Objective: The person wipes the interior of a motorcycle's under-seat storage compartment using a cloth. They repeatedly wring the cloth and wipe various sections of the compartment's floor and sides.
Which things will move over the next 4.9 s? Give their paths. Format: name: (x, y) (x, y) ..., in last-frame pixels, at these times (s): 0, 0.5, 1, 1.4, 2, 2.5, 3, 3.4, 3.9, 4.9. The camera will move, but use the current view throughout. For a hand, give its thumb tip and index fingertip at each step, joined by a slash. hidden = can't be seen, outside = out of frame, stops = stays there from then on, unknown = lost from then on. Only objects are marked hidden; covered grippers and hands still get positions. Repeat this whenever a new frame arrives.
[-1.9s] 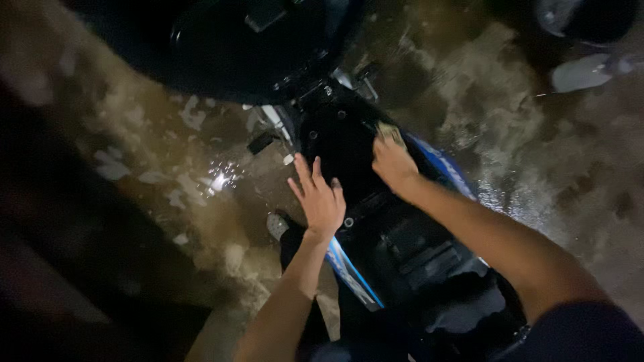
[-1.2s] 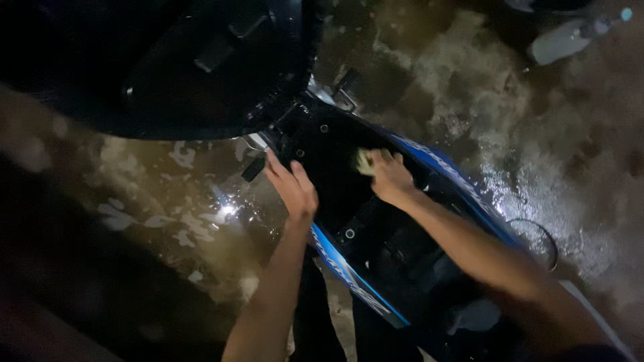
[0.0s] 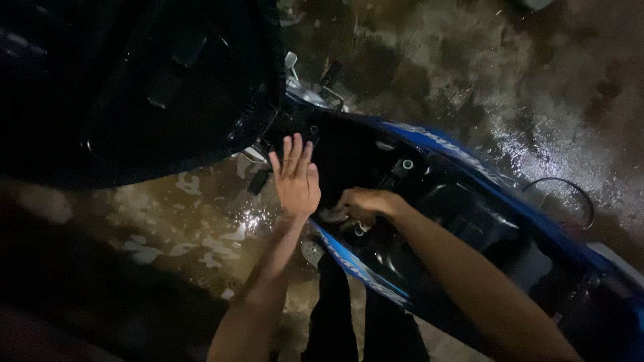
pale yellow-green cloth: (335, 214) (329, 205) (322, 200) (287, 162) (319, 133) (325, 138) (320, 134) (315, 131) (309, 127) (301, 146)
left hand: (310, 164)/(307, 143) (316, 149)/(308, 121) (308, 146)/(298, 119) (278, 163)/(273, 142) (281, 150)/(262, 128) (282, 144)/(263, 123) (288, 144)/(268, 121) (287, 146)/(268, 123) (292, 145)/(267, 120) (300, 153)/(266, 122)
right hand: (342, 215)/(336, 210) (344, 213)/(346, 217) (335, 208)/(322, 199) (302, 174)/(294, 159) (322, 153)/(321, 133) (323, 159)/(315, 143) (336, 179)/(335, 173) (303, 174)/(304, 170) (305, 150)/(304, 138) (293, 155)/(288, 141)

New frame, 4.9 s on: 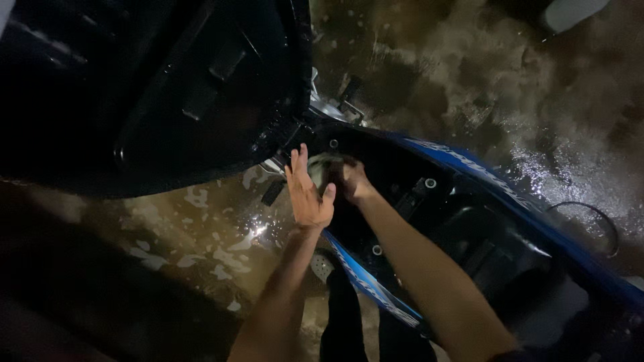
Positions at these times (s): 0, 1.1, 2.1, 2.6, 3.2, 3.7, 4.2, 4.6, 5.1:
pale yellow-green cloth: (326, 167) (358, 226) outside outside outside outside (123, 336) (142, 316) hidden
left hand: (332, 181)/(300, 146) (321, 192)/(311, 169) outside outside outside outside (135, 359)/(125, 355) (149, 335)/(112, 322) outside
right hand: (318, 175)/(313, 161) (355, 202)/(344, 199) outside outside outside outside (148, 335)/(125, 317) (160, 309)/(155, 301) (127, 325)/(127, 325)

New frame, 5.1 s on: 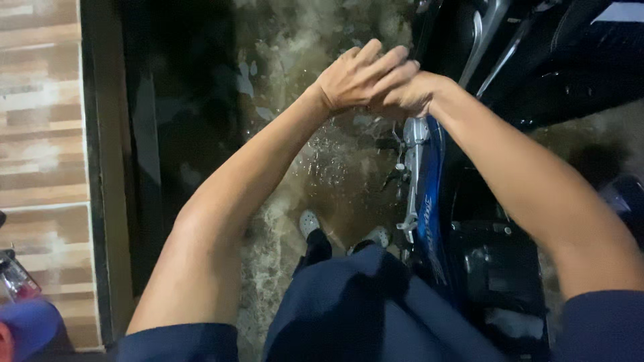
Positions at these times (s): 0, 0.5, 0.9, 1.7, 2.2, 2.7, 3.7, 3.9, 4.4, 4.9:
pale yellow-green cloth: hidden hidden hidden (361, 143) (350, 135) (354, 115) (342, 126) (339, 136) (348, 144) (361, 148)
left hand: (394, 87)/(412, 61) (351, 107)/(348, 105) (349, 145)/(344, 138) (339, 125)/(346, 110) (343, 111)/(337, 104) (343, 127)/(333, 87) (336, 127)/(331, 90) (322, 148)/(325, 152) (328, 151)/(323, 119) (346, 133)/(354, 121)
right hand: (381, 96)/(374, 95) (362, 116)/(361, 103) (363, 134)/(359, 121) (354, 145)/(350, 140) (344, 139)/(345, 150) (359, 129)/(355, 121) (346, 135)/(347, 120) (343, 152)/(335, 121) (350, 155)/(348, 145) (349, 158)/(345, 160)

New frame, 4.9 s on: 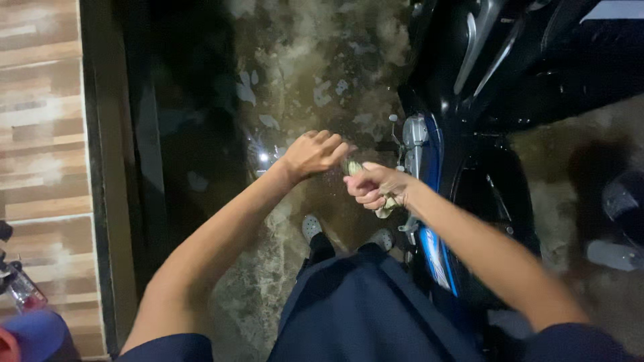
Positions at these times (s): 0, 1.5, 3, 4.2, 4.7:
pale yellow-green cloth: (357, 171) (355, 181) (346, 158) (343, 147) (349, 105)
left hand: (343, 156)/(349, 144) (334, 144)/(342, 132) (338, 166)/(350, 148) (344, 168)/(345, 171) (303, 146)/(305, 142)
right hand: (346, 181)/(342, 183) (339, 151)/(336, 165) (346, 152)/(339, 155) (353, 150)/(354, 141) (350, 137)/(352, 115)

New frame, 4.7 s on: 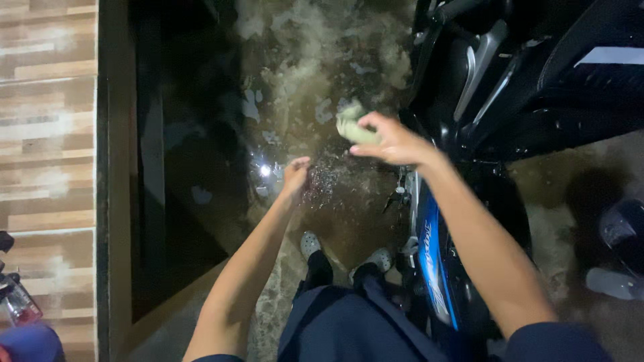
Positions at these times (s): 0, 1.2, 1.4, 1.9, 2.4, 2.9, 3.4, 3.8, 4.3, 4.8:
pale yellow-green cloth: (354, 125) (428, 229) (442, 240) (478, 229) (484, 249) (481, 250) (499, 251) (496, 239) (447, 233) (435, 221)
left hand: (308, 161)/(310, 156) (410, 217)/(416, 202) (431, 225)/(441, 221) (468, 208)/(476, 215) (490, 232)/(475, 223) (465, 229)/(472, 208) (494, 241)/(501, 228) (463, 220)/(459, 214) (402, 199)/(401, 198) (395, 190)/(398, 194)
right hand: (354, 156)/(357, 134) (435, 222)/(428, 222) (456, 237)/(448, 236) (496, 245)/(497, 238) (500, 257)/(494, 254) (514, 255)/(512, 245) (511, 260)/(514, 257) (505, 243)/(501, 235) (452, 233)/(446, 229) (421, 245)/(429, 222)

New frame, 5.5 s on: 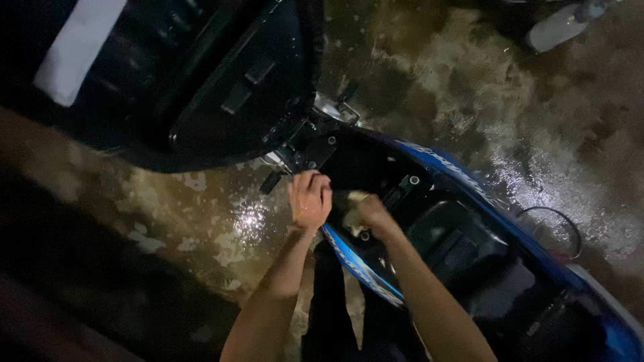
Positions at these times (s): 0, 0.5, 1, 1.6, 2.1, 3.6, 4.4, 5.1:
pale yellow-green cloth: (354, 211) (321, 184) (318, 181) (395, 178) (332, 214) (488, 213) (540, 221) (478, 172)
left hand: (329, 188)/(327, 179) (313, 180)/(295, 164) (320, 180)/(308, 165) (345, 180)/(330, 166) (331, 210)/(316, 189) (361, 236)/(357, 223) (423, 266)/(420, 233) (392, 246)/(388, 231)
right hand: (350, 210)/(340, 201) (327, 199)/(322, 196) (328, 197)/(323, 196) (379, 206)/(376, 207) (344, 225)/(340, 225) (493, 236)/(488, 216) (517, 253)/(532, 222) (477, 207)/(451, 189)

